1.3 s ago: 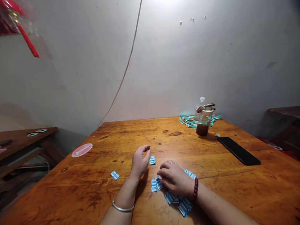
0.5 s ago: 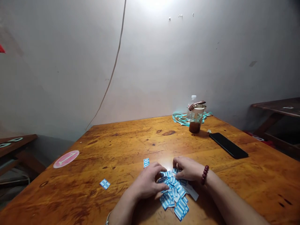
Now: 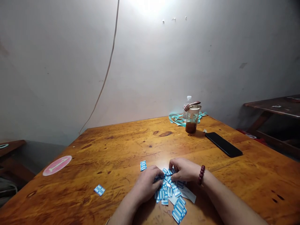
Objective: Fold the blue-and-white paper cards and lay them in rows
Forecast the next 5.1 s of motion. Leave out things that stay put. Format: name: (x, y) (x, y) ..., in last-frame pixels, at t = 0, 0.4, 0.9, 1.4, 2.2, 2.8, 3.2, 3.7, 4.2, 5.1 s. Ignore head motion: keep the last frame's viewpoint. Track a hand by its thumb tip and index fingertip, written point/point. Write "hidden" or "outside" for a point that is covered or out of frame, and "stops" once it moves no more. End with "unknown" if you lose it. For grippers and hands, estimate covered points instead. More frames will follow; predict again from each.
pile of blue-and-white paper cards: (172, 193) (170, 191) (170, 193) (170, 193) (170, 192) (178, 191) (179, 189) (170, 194) stops
left hand: (161, 181)/(165, 178) (156, 167)/(159, 165) (158, 169)/(159, 166) (157, 168)/(159, 168) (154, 165)/(156, 165) (177, 203)/(178, 189) (173, 196)/(173, 196) (158, 164)/(156, 165) (157, 163)/(156, 164) (161, 169)/(165, 166)
right hand: (174, 177)/(171, 169) (174, 169)/(172, 171) (169, 171)/(165, 169) (172, 169)/(169, 171) (170, 162)/(169, 164) (178, 177)/(176, 169) (179, 163)/(178, 164) (174, 155)/(173, 157) (173, 158)/(173, 158) (162, 167)/(160, 165)

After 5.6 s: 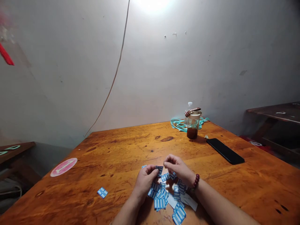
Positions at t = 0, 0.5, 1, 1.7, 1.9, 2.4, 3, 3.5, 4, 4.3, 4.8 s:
small stack of blue-and-white paper cards: (159, 169) (153, 166) (155, 169) (160, 170) (157, 170) (155, 169) (156, 169) (155, 169) (156, 169) (158, 167) (151, 164)
blue-and-white paper card: hidden (174, 166) (168, 165) (162, 171) hidden hidden hidden hidden hidden hidden hidden
blue-and-white paper card: hidden hidden hidden hidden hidden (173, 170) (171, 168) (167, 164) (162, 166) (159, 166) hidden
left hand: (160, 169)/(160, 170) (154, 166)/(155, 166) (157, 167)/(157, 168) (161, 169)/(163, 171) (158, 167)/(158, 169) (157, 166)/(156, 168) (157, 166)/(157, 168) (158, 166)/(157, 168) (158, 166)/(157, 168) (158, 166)/(158, 168) (152, 163)/(152, 163)
right hand: (165, 163)/(166, 165) (178, 167)/(175, 163) (171, 162)/(170, 164) (163, 168)/(162, 170) (171, 158)/(170, 161) (177, 171)/(175, 166) (175, 166)/(172, 163) (172, 164)/(170, 164) (164, 166)/(166, 166) (161, 167)/(165, 170) (168, 159)/(169, 163)

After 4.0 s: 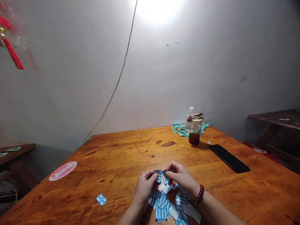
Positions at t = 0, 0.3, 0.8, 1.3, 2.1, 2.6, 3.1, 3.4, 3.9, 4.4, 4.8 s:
small stack of blue-and-white paper cards: (158, 176) (160, 174) (153, 171) (154, 172) (157, 174) (160, 174) (160, 175) (160, 175) (160, 176) (162, 179) (162, 179)
blue-and-white paper card: hidden hidden (169, 181) (169, 182) (162, 176) (161, 172) hidden hidden hidden hidden hidden
left hand: (160, 173)/(159, 175) (160, 173)/(160, 175) (154, 169)/(153, 169) (155, 171)/(154, 171) (158, 173)/(157, 175) (160, 173)/(159, 175) (161, 174)/(160, 176) (160, 173)/(159, 175) (161, 174)/(161, 176) (161, 174)/(164, 178) (160, 174)/(164, 178)
right hand: (166, 172)/(168, 172) (163, 174)/(167, 177) (171, 166)/(171, 170) (173, 181)/(171, 180) (167, 175)/(164, 178) (164, 174)/(166, 176) (163, 174)/(164, 175) (164, 172)/(166, 173) (164, 173)/(166, 173) (163, 175)/(165, 175) (163, 175)/(164, 176)

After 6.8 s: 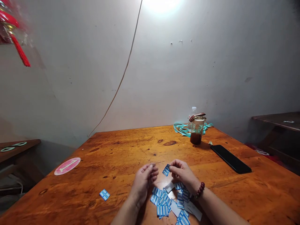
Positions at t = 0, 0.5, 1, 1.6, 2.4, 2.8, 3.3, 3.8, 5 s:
left hand: (153, 166)/(154, 166) (140, 163)/(140, 160) (142, 164)/(143, 161) (149, 164)/(149, 162) (151, 165)/(152, 164) (152, 166)/(153, 165) stops
right hand: (169, 168)/(171, 170) (168, 169)/(168, 170) (167, 168)/(165, 168) (175, 163)/(172, 161) (172, 167)/(168, 168) (171, 168)/(167, 169) stops

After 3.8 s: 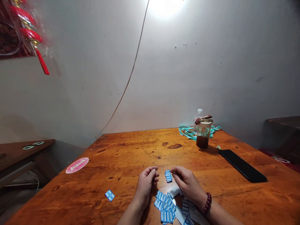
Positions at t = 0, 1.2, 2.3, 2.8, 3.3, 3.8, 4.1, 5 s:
pile of blue-and-white paper cards: (174, 207) (174, 207) (174, 207) (174, 207) (174, 207) (174, 207) (180, 215) (178, 222)
left hand: (157, 169)/(158, 169) (158, 170)/(158, 168) (156, 167)/(154, 166) (156, 168)/(158, 166) (161, 173)/(164, 174) (159, 171)/(161, 173) stops

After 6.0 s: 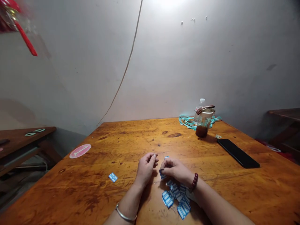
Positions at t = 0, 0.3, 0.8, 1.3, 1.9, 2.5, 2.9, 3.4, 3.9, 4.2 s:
blue-and-white paper card: (162, 174) (164, 162) (162, 161) (157, 157) (157, 157) (158, 160) (164, 165) stops
blue-and-white paper card: hidden hidden hidden hidden (172, 184) (168, 175) (166, 162) stops
left hand: (156, 155)/(158, 156) (162, 159)/(165, 162) (161, 159)/(163, 160) (159, 158)/(159, 157) (158, 157)/(158, 156) (160, 158)/(160, 158) (167, 164)/(166, 165) (166, 162)/(167, 163) (163, 160)/(161, 155) (164, 160)/(166, 160)
right hand: (163, 172)/(163, 172) (164, 160)/(165, 161) (163, 160)/(167, 162) (173, 164)/(174, 165) (177, 190)/(172, 180) (172, 173)/(170, 171) (169, 161)/(167, 161) (166, 159)/(164, 162) (166, 158)/(167, 162) (167, 158)/(168, 162)

